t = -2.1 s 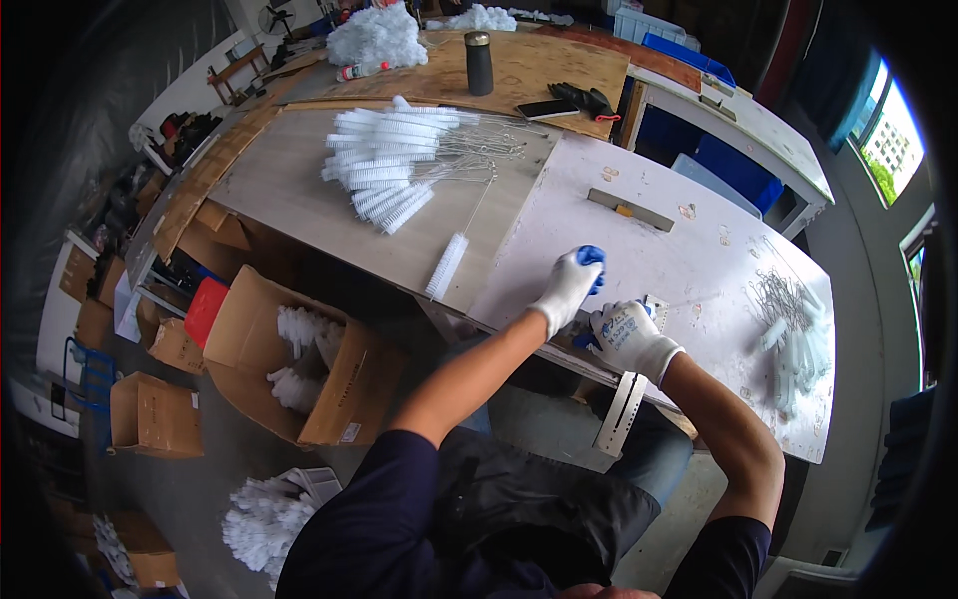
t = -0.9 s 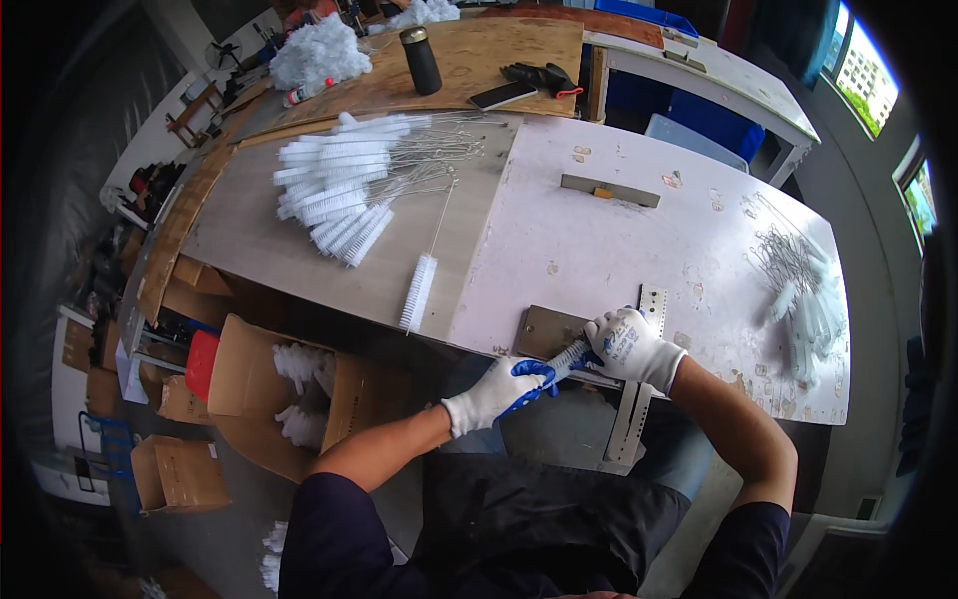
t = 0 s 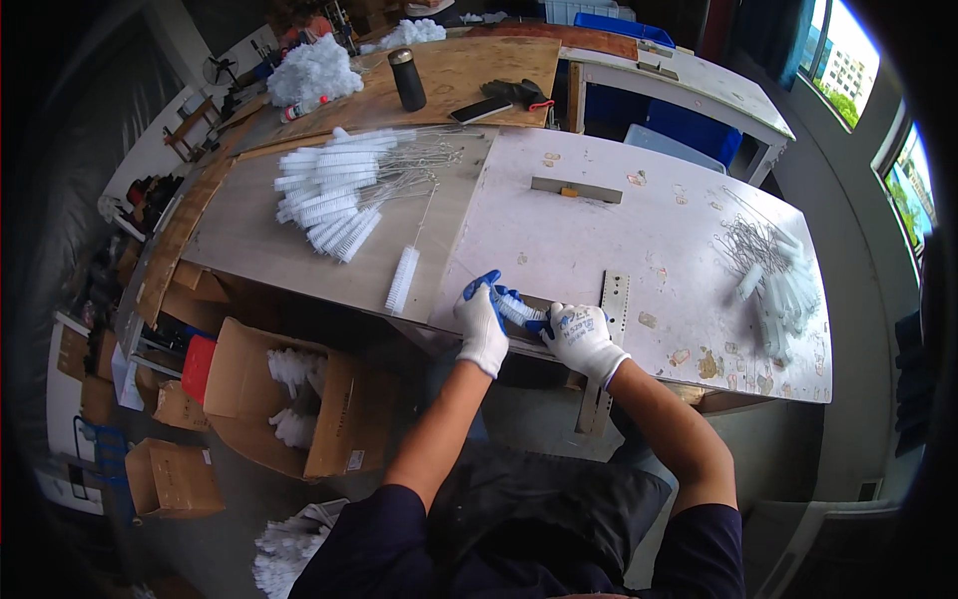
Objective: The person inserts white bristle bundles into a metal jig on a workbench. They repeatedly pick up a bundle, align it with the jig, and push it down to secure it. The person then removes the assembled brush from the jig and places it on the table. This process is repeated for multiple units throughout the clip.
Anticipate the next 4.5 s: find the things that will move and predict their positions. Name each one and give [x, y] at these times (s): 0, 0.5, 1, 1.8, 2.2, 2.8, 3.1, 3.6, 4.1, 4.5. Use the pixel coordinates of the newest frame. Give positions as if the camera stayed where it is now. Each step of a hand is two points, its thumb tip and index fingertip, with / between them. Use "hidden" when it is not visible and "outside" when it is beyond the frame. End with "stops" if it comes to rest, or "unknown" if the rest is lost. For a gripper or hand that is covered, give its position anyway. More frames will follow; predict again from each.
white bristle brush with wire handle: [510, 307] [568, 280] [535, 287] [748, 275] hidden hidden hidden hidden hidden hidden
white bristle brush with wire handle: [404, 274] [404, 274] [419, 261] [496, 295] [496, 280] [553, 264] [556, 271] [570, 273] [519, 335] [588, 391]
left hand: [489, 279]/[498, 269] [576, 260]/[586, 264] [443, 241]/[431, 223] [501, 257]/[509, 252] [496, 242]/[508, 237] [554, 230]/[564, 224] [559, 235]/[574, 230] [583, 250]/[594, 249] [530, 324]/[536, 318] [577, 358]/[591, 362]
right hand: [546, 332]/[563, 321] [547, 344]/[565, 328] [547, 325]/[562, 312] [739, 303]/[753, 304] [651, 303]/[659, 308] [553, 279]/[565, 282] [556, 290]/[570, 288] [569, 322]/[559, 308] [559, 328]/[572, 328] [555, 319]/[569, 331]

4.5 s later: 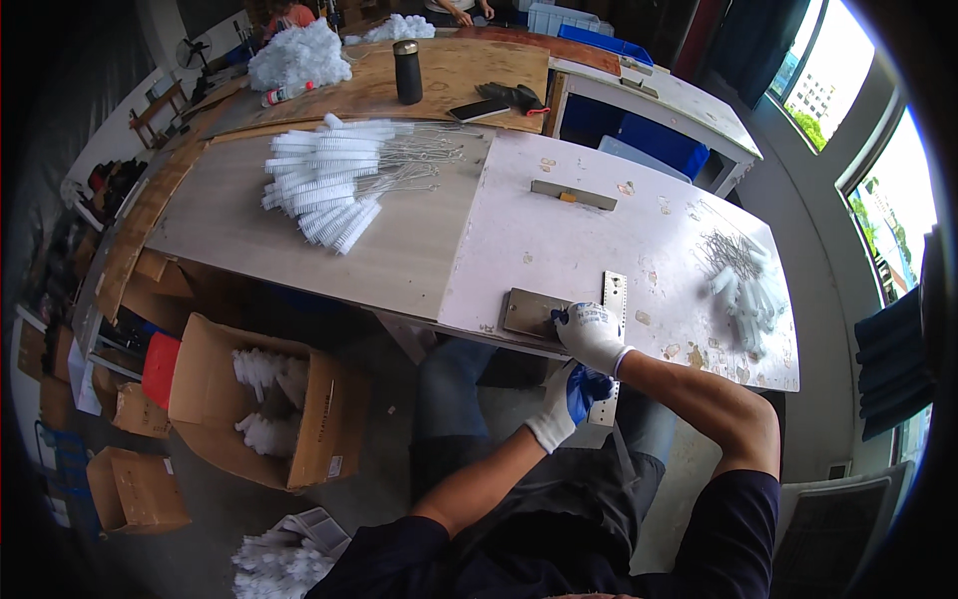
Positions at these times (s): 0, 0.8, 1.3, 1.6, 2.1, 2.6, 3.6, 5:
white bristle brush with wire handle: [596, 382] [508, 333] [526, 293] [549, 280] [534, 280] [530, 286] [748, 286] hidden
white bristle brush with wire handle: hidden hidden hidden hidden [360, 223] [346, 219] [474, 304] [562, 278]
left hand: [580, 351]/[594, 355] [491, 347]/[495, 324] [503, 270]/[509, 260] [557, 246]/[564, 247] [426, 208]/[416, 197] [374, 212]/[382, 199] [488, 314]/[496, 293] [569, 251]/[576, 253]
right hand: [559, 315]/[569, 326] [553, 339]/[566, 323] [555, 323]/[568, 314] [547, 325]/[563, 320] [546, 325]/[561, 311] [546, 328]/[558, 310] [734, 297]/[750, 295] [569, 308]/[577, 293]

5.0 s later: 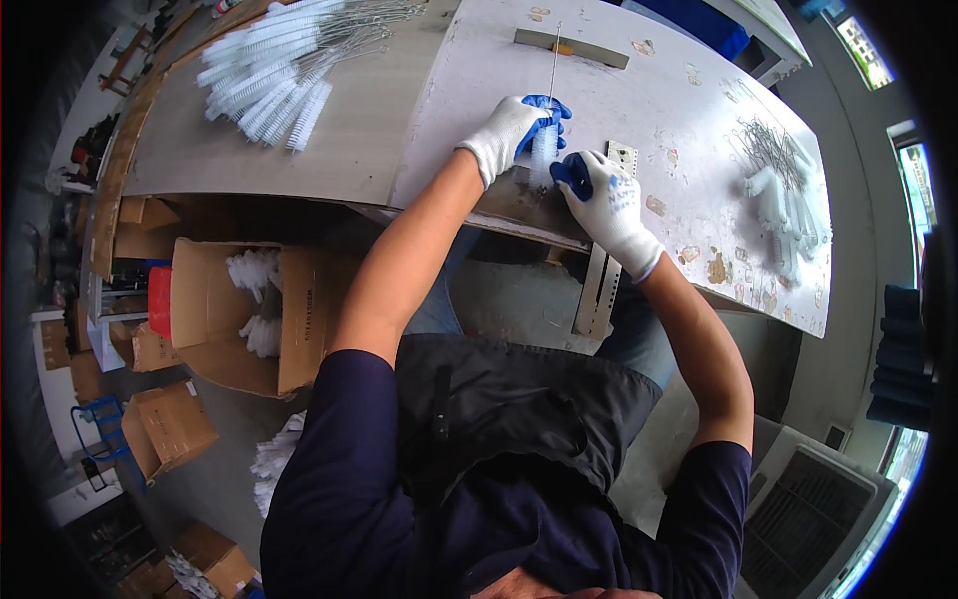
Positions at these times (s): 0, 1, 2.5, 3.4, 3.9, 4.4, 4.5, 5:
white bristle brush with wire handle: [546, 145] [531, 158] [482, 203] [550, 149] [516, 147] [510, 154] [512, 151] [507, 141]
white bristle brush with wire handle: [311, 112] [311, 112] [311, 112] [311, 112] [307, 110] [447, 164] [453, 157] [451, 155]
left hand: [560, 112]/[570, 114] [529, 142]/[538, 133] [454, 245]/[451, 222] [559, 114]/[561, 115] [340, 101]/[319, 82] [474, 127]/[471, 118] [460, 125]/[457, 114] [443, 117]/[439, 103]
right hand: [557, 184]/[569, 165] [552, 207]/[560, 199] [529, 218]/[553, 201] [528, 211]/[552, 203] [523, 197]/[546, 193] [523, 199]/[548, 194] [520, 199]/[544, 192] [533, 181]/[548, 175]

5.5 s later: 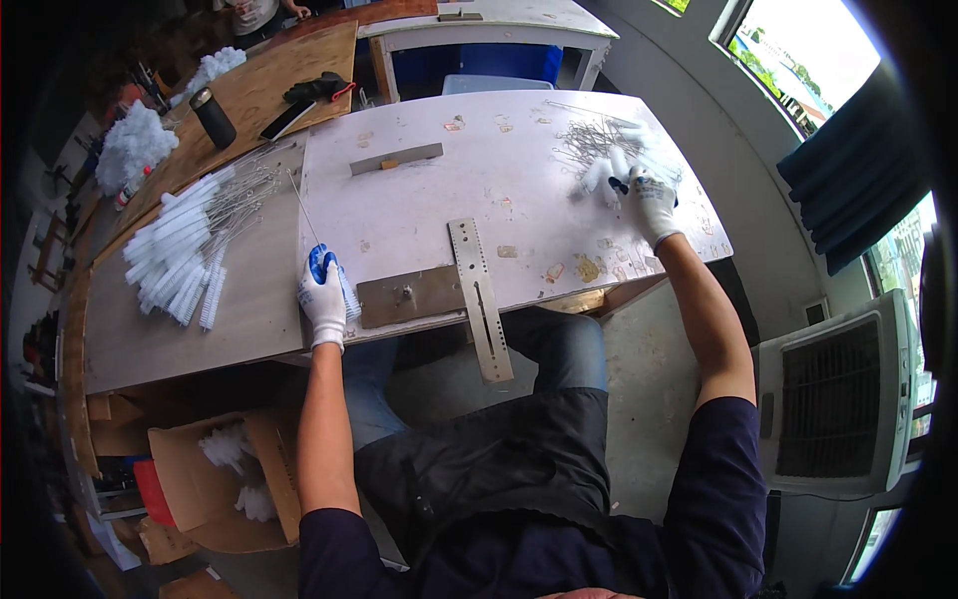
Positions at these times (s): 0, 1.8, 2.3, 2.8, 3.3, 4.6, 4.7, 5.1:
white bristle brush with wire handle: [341, 286] [391, 253] [391, 246] [411, 239] [379, 329] [387, 319] [369, 322] [362, 308]
left hand: [330, 261]/[323, 250] [394, 222]/[392, 220] [399, 225]/[397, 222] [431, 223]/[422, 220] [392, 313]/[395, 305] [381, 343]/[380, 331] [367, 350]/[356, 330] [344, 317]/[355, 310]
right hand: [615, 184]/[631, 181] [417, 268]/[414, 250] [417, 298]/[401, 280] [414, 295]/[415, 283] [422, 298]/[428, 290] [420, 319]/[435, 290] [416, 316]/[432, 293] [409, 307]/[423, 290]

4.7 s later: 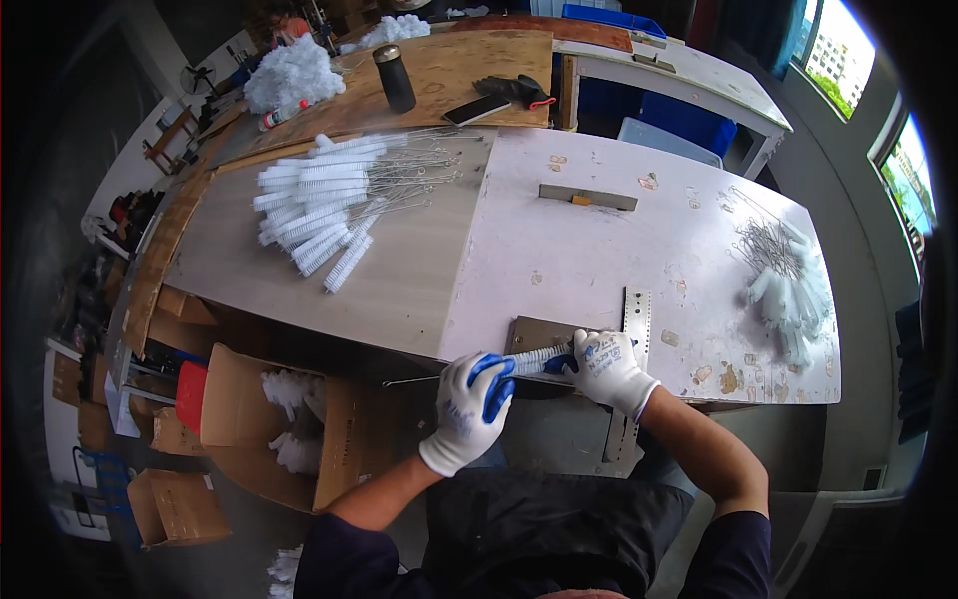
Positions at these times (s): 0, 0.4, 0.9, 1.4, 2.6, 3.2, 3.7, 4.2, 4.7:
white bristle brush with wire handle: [527, 362] [521, 341] [549, 318] [550, 302] [536, 310] [792, 273] hidden hidden hidden
white bristle brush with wire handle: [352, 259] [352, 259] [352, 259] [352, 259] [467, 294] [481, 301] [526, 296] [571, 291] [571, 295]
left hand: [509, 387]/[509, 365] [493, 341]/[506, 337] [548, 267]/[558, 257] [530, 249]/[523, 256] [490, 269]/[476, 256] [495, 269]/[480, 256] [508, 258]/[513, 255] [575, 257]/[588, 255] [573, 259]/[582, 257]
right hand: [564, 367]/[586, 349] [561, 356]/[579, 343] [569, 361]/[586, 349] [559, 347]/[579, 342] [555, 339]/[571, 336] [780, 298]/[797, 298] [574, 331]/[584, 324] [574, 314]/[573, 313] [584, 318]/[582, 309]

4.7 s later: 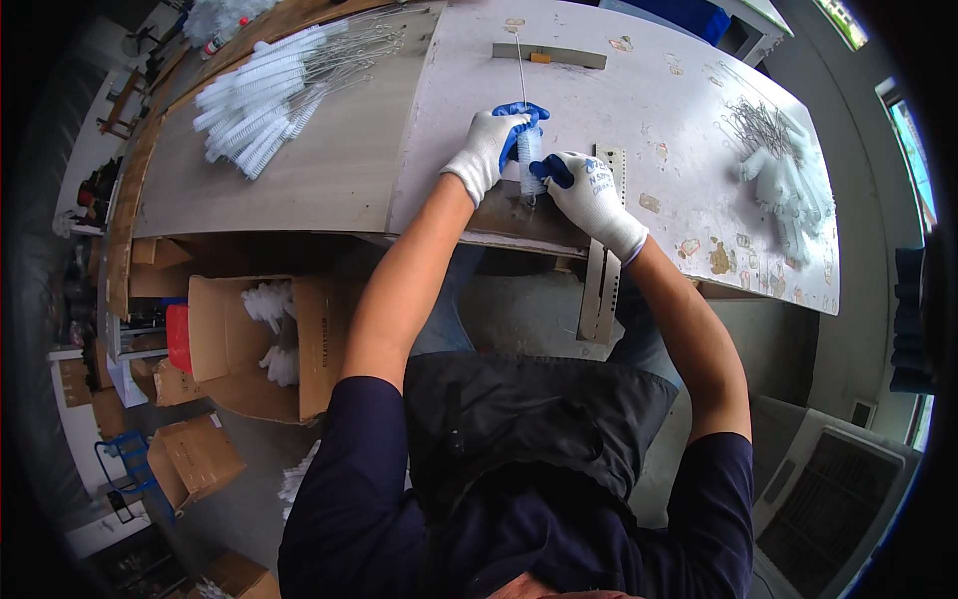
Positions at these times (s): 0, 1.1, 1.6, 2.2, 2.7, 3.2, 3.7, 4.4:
white bristle brush with wire handle: [530, 153] [575, 153] [528, 263] [519, 261] [501, 239] [486, 198] [500, 178] [511, 164]
left hand: [533, 117]/[545, 117] [583, 140]/[589, 141] [531, 256]/[543, 253] [515, 265]/[527, 283] [475, 259]/[476, 253] [457, 211]/[467, 200] [493, 136]/[504, 123] [467, 137]/[461, 133]
right hand: [549, 179]/[547, 171] [538, 206]/[543, 197] [546, 224]/[547, 221] [532, 219]/[555, 217] [544, 224]/[552, 207] [531, 225]/[551, 205] [518, 217]/[543, 213] [524, 203]/[539, 201]

